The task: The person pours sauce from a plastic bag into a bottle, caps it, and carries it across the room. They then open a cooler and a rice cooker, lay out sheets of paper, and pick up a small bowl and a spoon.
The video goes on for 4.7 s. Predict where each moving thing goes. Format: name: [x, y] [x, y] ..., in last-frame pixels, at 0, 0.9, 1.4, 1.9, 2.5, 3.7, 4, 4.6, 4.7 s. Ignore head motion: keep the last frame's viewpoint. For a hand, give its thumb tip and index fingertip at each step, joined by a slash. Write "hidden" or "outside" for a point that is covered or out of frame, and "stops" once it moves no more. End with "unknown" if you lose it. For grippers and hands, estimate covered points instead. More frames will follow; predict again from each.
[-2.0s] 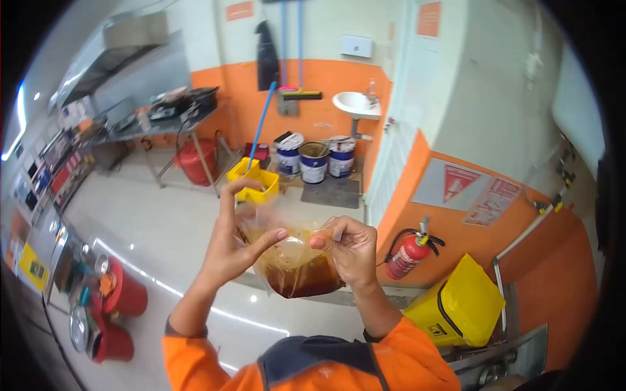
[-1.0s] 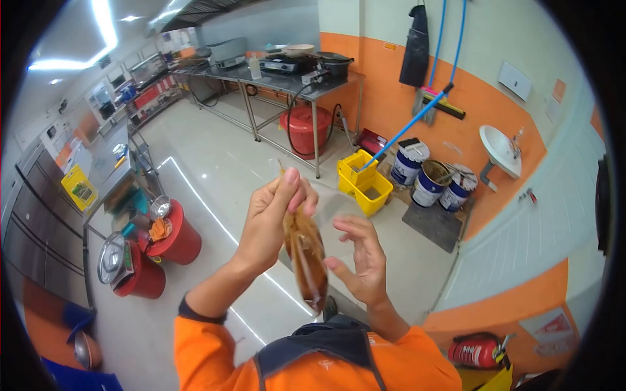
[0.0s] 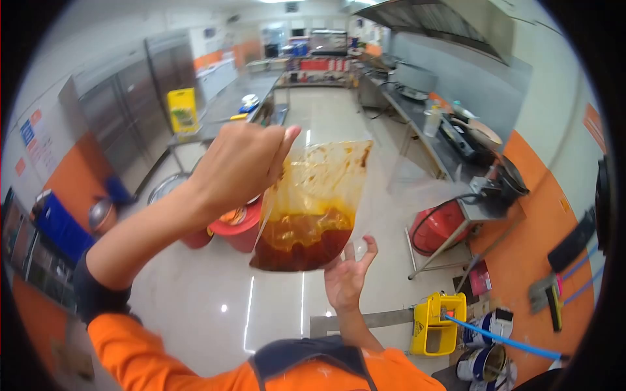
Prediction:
clear plastic bag of brown sauce: [313, 210] [276, 171] [246, 230] [217, 297] [220, 318] [322, 215] [279, 243] [229, 269] [236, 283]
left hand: [300, 134]/[267, 152] [227, 109]/[235, 147] [174, 183]/[181, 225] [115, 261]/[143, 290] [95, 299]/[123, 333] [251, 29]/[213, 152] [160, 101]/[145, 191] [124, 167]/[128, 231] [112, 171]/[121, 232]
right hand: [332, 267]/[368, 238] [303, 177]/[303, 185] [282, 242]/[291, 249] [251, 274]/[262, 280] [260, 286]/[270, 289] [327, 263]/[315, 221] [297, 220]/[297, 215] [260, 257]/[263, 262] [283, 289]/[285, 285]

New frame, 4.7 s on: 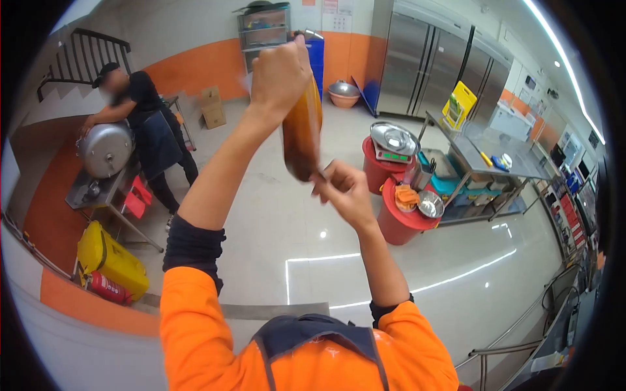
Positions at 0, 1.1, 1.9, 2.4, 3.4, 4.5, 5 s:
clear plastic bag of brown sauce: [302, 132] [319, 113] [331, 124] [309, 113] [299, 113] [340, 148] [332, 144]
left hand: [307, 38]/[295, 62] [257, 61]/[254, 93] [268, 38]/[270, 77] [247, 29]/[249, 66] [244, 30]/[244, 73] [320, 13]/[303, 41] [328, 45]/[315, 69]
right hand: [315, 180]/[320, 184] [358, 165]/[355, 182] [366, 151]/[359, 154] [362, 174]/[350, 179] [349, 145]/[339, 144] [386, 183]/[385, 180] [354, 181]/[352, 186]

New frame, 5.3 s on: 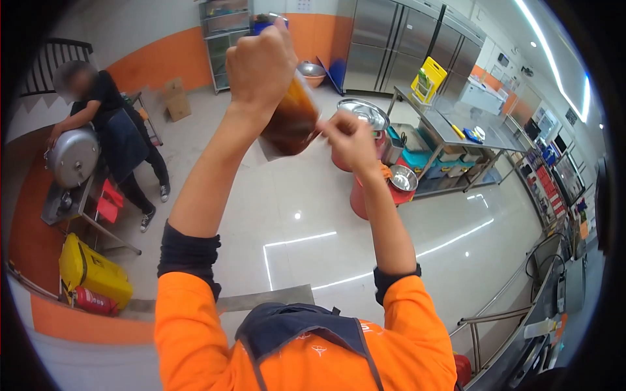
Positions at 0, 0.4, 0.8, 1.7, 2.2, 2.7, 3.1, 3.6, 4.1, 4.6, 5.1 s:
clear plastic bag of brown sauce: [291, 119] [314, 119] [419, 142] [549, 255] [539, 314] [542, 354] [557, 321] [563, 272] [557, 259] [564, 263] [562, 272]
left hand: [288, 25]/[276, 48] [310, 28]/[298, 50] [432, 64]/[423, 70] [572, 227]/[565, 235] [564, 301]/[558, 300] [563, 338]/[558, 335] [573, 323]/[567, 323] [578, 279]/[572, 280] [571, 260]/[568, 260] [575, 268]/[571, 270] [574, 276]/[570, 277]
right hand: [319, 128]/[323, 135] [341, 123]/[349, 130] [435, 157]/[436, 166] [506, 269]/[516, 266] [518, 320]/[519, 322] [520, 359]/[520, 361] [544, 318]/[542, 321] [550, 265]/[548, 269] [544, 257]/[543, 259] [555, 257]/[553, 259] [552, 271]/[551, 273]

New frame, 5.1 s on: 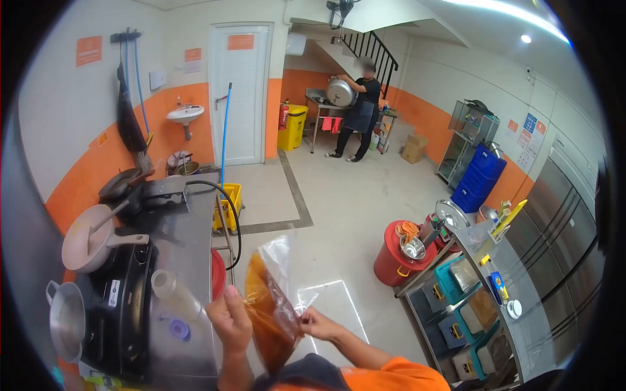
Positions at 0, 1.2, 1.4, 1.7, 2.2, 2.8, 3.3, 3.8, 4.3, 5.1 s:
clear plastic bag of brown sauce: [271, 311] [253, 347] [252, 353] [271, 374] [256, 377] [221, 309] [224, 298] [207, 276] [197, 266] [189, 269]
left hand: [226, 289]/[234, 312] [231, 340]/[230, 355] [242, 355]/[240, 367] [258, 371]/[249, 379] [243, 356]/[236, 365] [181, 287]/[205, 292] [246, 336]/[235, 292] [227, 311]/[219, 273] [225, 283]/[212, 266] [214, 281]/[212, 271]
right hand: [291, 313]/[287, 318] [321, 323]/[326, 311] [323, 317]/[340, 296] [282, 364]/[292, 340] [273, 351]/[272, 345] [241, 279]/[242, 282] [220, 267]/[222, 266] [189, 241]/[191, 239] [166, 245]/[165, 242] [155, 250]/[155, 246]

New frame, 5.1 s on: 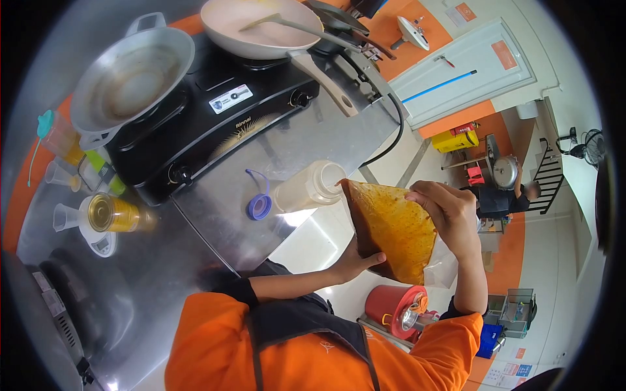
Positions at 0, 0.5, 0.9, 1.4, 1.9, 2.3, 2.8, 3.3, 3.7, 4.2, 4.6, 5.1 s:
clear plastic bag of brown sauce: [391, 230] [391, 226] [391, 227] [393, 226] [396, 224] [398, 225] [398, 222] [400, 220] [401, 220] stops
left hand: [386, 256]/[373, 225] [387, 253]/[372, 223] [386, 253]/[371, 225] [388, 253]/[375, 228] [388, 252]/[380, 230] [388, 253]/[383, 232] [388, 252]/[386, 233] [389, 250]/[388, 234] [389, 249]/[389, 234] [391, 251]/[391, 234] [389, 247]/[392, 233] [390, 243]/[393, 230]
right hand: [415, 197]/[418, 191] [412, 190]/[417, 185] [411, 186]/[415, 180] [408, 179]/[413, 176] [408, 177]/[414, 172] [404, 175]/[411, 170] [400, 170]/[408, 165] [399, 164]/[407, 157] [393, 162]/[406, 156] [390, 159]/[401, 150] [386, 153]/[397, 143] [380, 151]/[390, 134]

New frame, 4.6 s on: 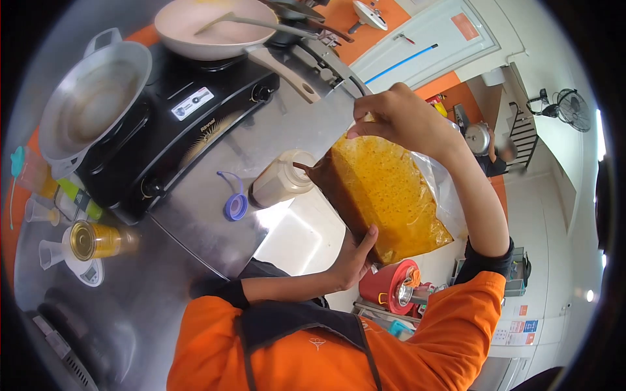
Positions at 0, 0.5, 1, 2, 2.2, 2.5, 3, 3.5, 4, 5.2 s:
clear plastic bag of brown sauce: [381, 197] [382, 195] [382, 191] [384, 180] [385, 181] [382, 177] [372, 177] [351, 175] [331, 126] [350, 133]
left hand: [371, 226]/[371, 211] [370, 221]/[372, 209] [372, 218]/[375, 208] [371, 205]/[388, 203] [370, 204]/[391, 202] [366, 200]/[387, 201] [346, 194]/[378, 209] [273, 190]/[314, 196] [281, 137]/[270, 128] [271, 114]/[272, 99]
right hand: [353, 132]/[363, 120] [346, 131]/[355, 113] [338, 126]/[349, 108] [328, 116]/[336, 97] [328, 118]/[335, 98] [328, 118]/[331, 95] [347, 106]/[332, 94] [380, 120]/[359, 105] [395, 150]/[373, 127] [389, 165]/[377, 156]

